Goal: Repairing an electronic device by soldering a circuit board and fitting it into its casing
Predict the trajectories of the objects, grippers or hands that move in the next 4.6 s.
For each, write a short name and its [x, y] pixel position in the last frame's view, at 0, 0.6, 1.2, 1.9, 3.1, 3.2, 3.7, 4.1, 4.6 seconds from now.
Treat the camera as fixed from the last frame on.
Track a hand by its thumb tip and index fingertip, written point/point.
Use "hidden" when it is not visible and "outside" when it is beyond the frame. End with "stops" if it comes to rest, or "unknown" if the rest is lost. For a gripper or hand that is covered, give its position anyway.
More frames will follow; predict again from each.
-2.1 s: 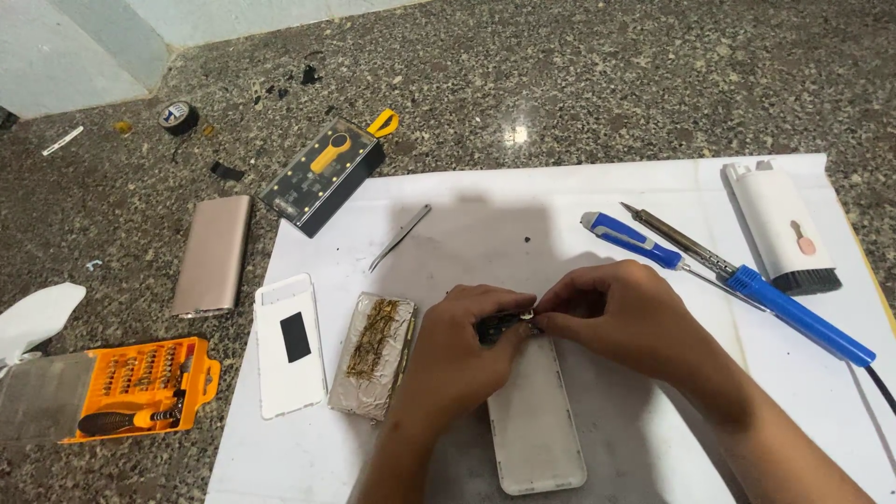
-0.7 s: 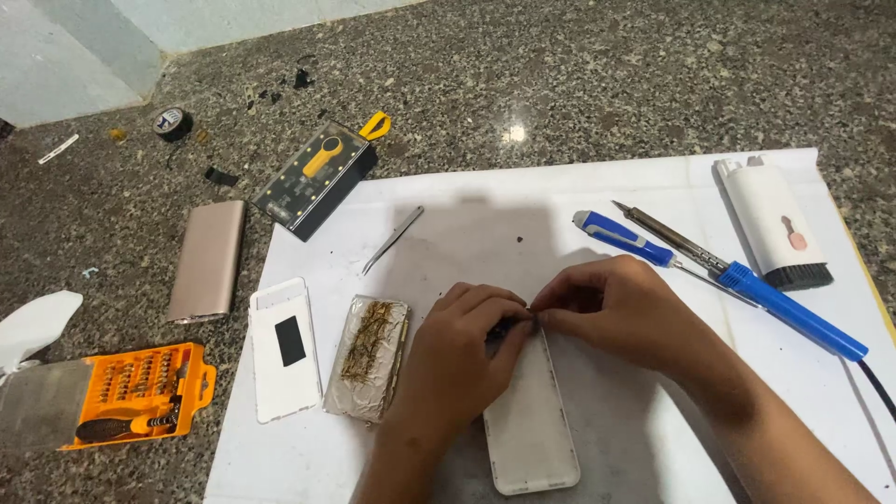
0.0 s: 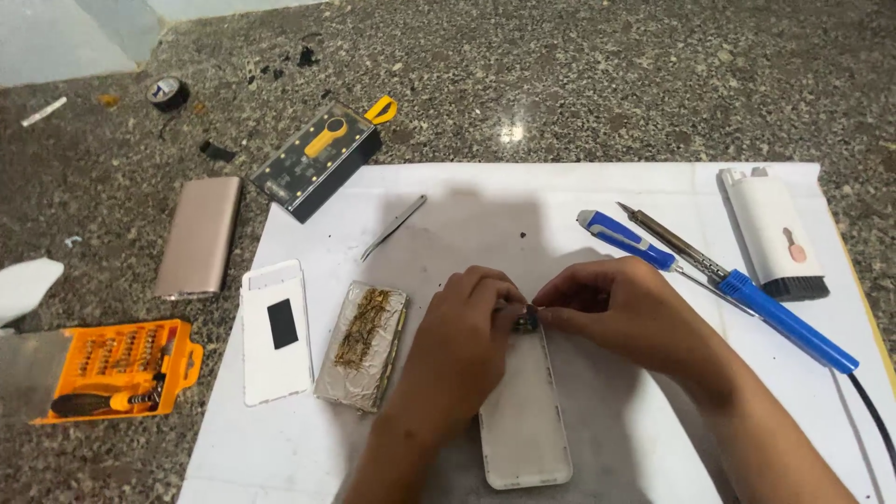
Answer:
small blue circuit board: [521, 319] [507, 321] [510, 319] [512, 317] [503, 315] stops
left hand: [516, 307]/[516, 305] [493, 295]/[507, 285] [496, 302]/[511, 288] [501, 306]/[514, 289] [512, 330]/[512, 287] stops
right hand: [541, 318]/[537, 313] [535, 324]/[534, 312] [541, 318]/[545, 320] [551, 317]/[547, 314] [547, 316]/[546, 308] [563, 316]/[548, 313] [551, 314]/[549, 319] [557, 333]/[538, 319] [559, 323]/[533, 319]

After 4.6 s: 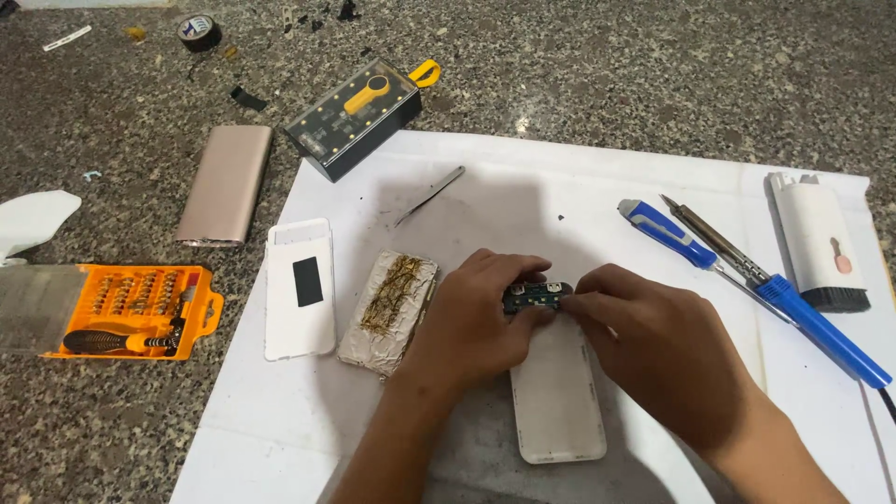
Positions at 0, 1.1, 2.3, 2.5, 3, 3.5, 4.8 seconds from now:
blue and grey screwdriver: [682, 245] [682, 245] [682, 237] [674, 233] [810, 185] [777, 201] [775, 212]
small blue circuit board: [535, 297] [534, 296] [551, 287] [551, 288] [549, 292] stops
left hand: [544, 312]/[549, 263] [544, 313]/[549, 262] [567, 306]/[573, 304] [572, 305]/[569, 301] [582, 304]/[579, 304] [592, 301]/[577, 284] [576, 285]/[559, 271]
right hand: [594, 312]/[567, 304] [587, 317]/[560, 306] [664, 245]/[673, 201] [664, 241]/[665, 205] [881, 164]/[889, 114] [828, 192]/[849, 123] [815, 205]/[862, 156]

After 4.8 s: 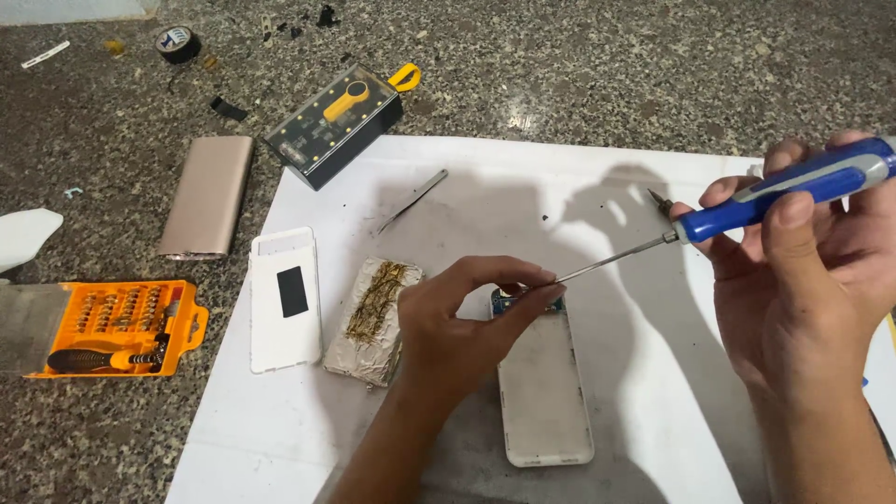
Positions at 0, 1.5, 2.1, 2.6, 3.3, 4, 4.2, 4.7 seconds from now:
blue and grey screwdriver: [749, 207] [669, 234] [661, 234] [656, 234] [638, 238] [651, 232] stops
left hand: [553, 288]/[536, 275] [576, 324]/[556, 250] [576, 327]/[557, 252] [573, 327]/[557, 252] [557, 317]/[552, 248] stops
right hand: [787, 200]/[832, 149] [652, 244]/[737, 191] [641, 245]/[713, 185] [641, 245]/[705, 185] [622, 254]/[686, 192] [640, 244]/[703, 179] [635, 244]/[703, 182] [647, 241]/[714, 180]

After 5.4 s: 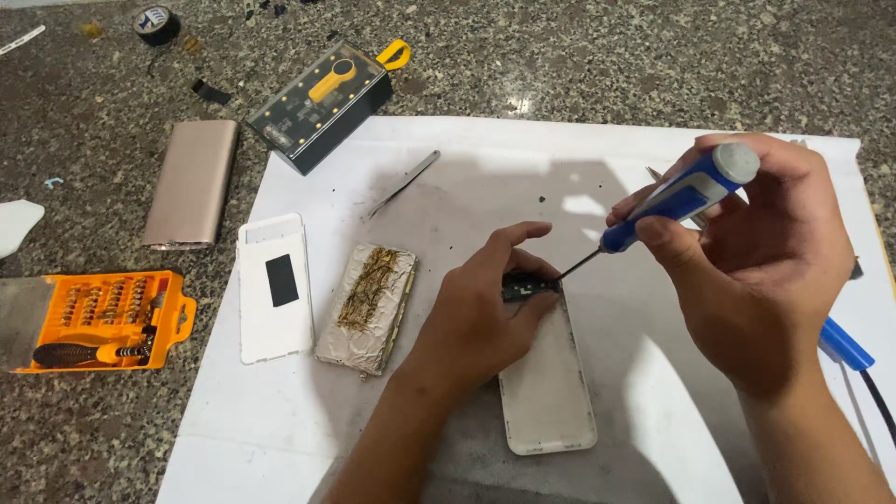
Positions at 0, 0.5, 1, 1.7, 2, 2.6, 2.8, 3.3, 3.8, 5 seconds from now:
blue and grey screwdriver: [657, 210] [650, 213] [648, 216] [643, 224] [635, 226] [637, 221] [641, 216] [612, 220] [589, 229] [615, 235]
small blue circuit board: [525, 287] [525, 287] [525, 286] [528, 288] [526, 289] [537, 278] [541, 273] [557, 258] stops
left hand: [550, 301]/[547, 231] [551, 300]/[547, 231] [552, 300]/[549, 231] [550, 302]/[551, 234] [553, 303]/[545, 231] [710, 236]/[690, 151] [701, 233]/[659, 151] [632, 210]/[650, 150] [638, 205]/[635, 152] [632, 189]/[668, 175]
right hand: [639, 225]/[711, 154] [635, 226]/[707, 158] [633, 231]/[706, 162] [614, 260]/[681, 186] [595, 268]/[671, 184] [619, 256]/[674, 188] [600, 256]/[662, 199] [590, 276]/[645, 191] [577, 286]/[581, 238] [569, 274]/[579, 256]

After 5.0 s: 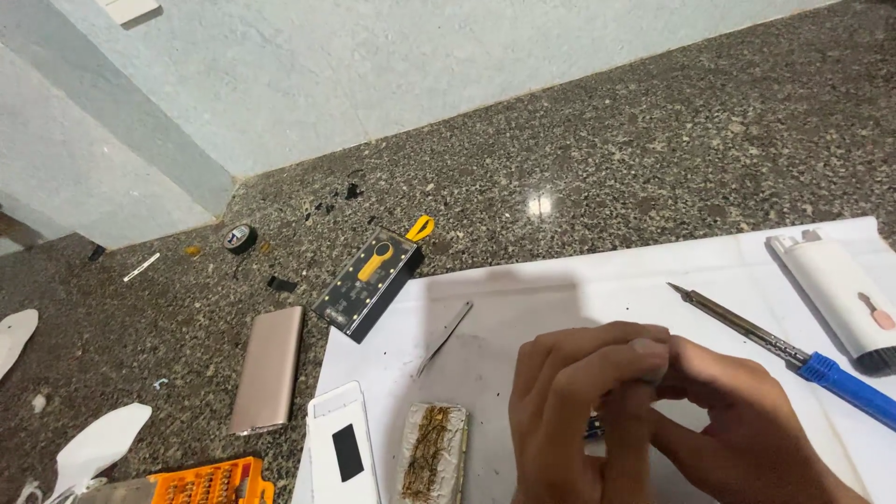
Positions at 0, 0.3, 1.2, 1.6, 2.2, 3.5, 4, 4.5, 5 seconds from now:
blue and grey screwdriver: [647, 381] [628, 388] [639, 378] [644, 373] [606, 350] [644, 352] [649, 383] [624, 387] [618, 379]
small blue circuit board: [594, 426] [594, 426] [594, 426] [594, 426] [594, 426] hidden [575, 434] [578, 424] [578, 425]
left hand: [635, 369]/[661, 355] [681, 380]/[656, 369] [641, 365]/[678, 358] [663, 374]/[664, 327] [622, 353]/[632, 329] [630, 348]/[663, 322] [597, 413]/[578, 369] [599, 444]/[578, 376] [595, 442]/[574, 376]
right hand: [621, 410]/[625, 390] [608, 423]/[620, 387] [624, 421]/[611, 412] [624, 414]/[608, 376] [616, 398]/[591, 362] [626, 403]/[644, 346] [617, 419]/[621, 383] [620, 397]/[598, 362] [652, 383]/[589, 337]

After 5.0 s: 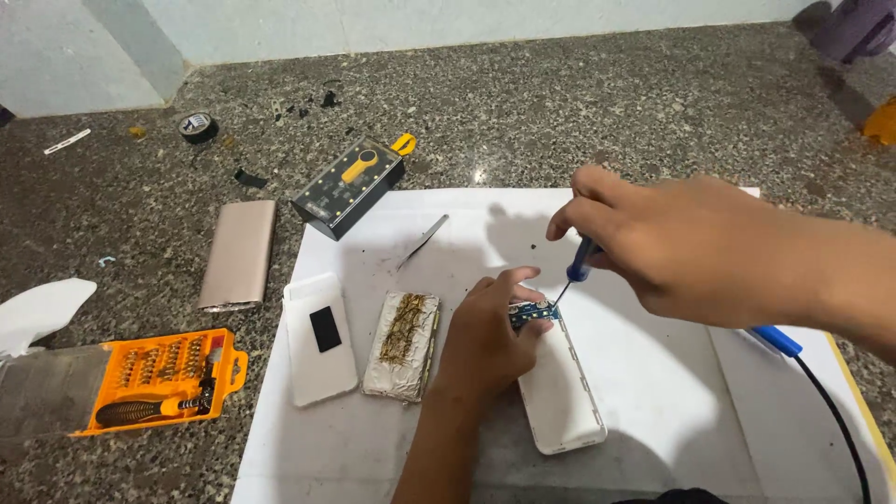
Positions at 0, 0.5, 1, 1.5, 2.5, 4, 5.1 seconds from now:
right hand: [607, 261]/[564, 229] [581, 267]/[557, 231] [591, 250]/[579, 220] [581, 258]/[592, 222] [607, 270]/[595, 245] [566, 244]/[590, 232] [581, 243]/[595, 218]

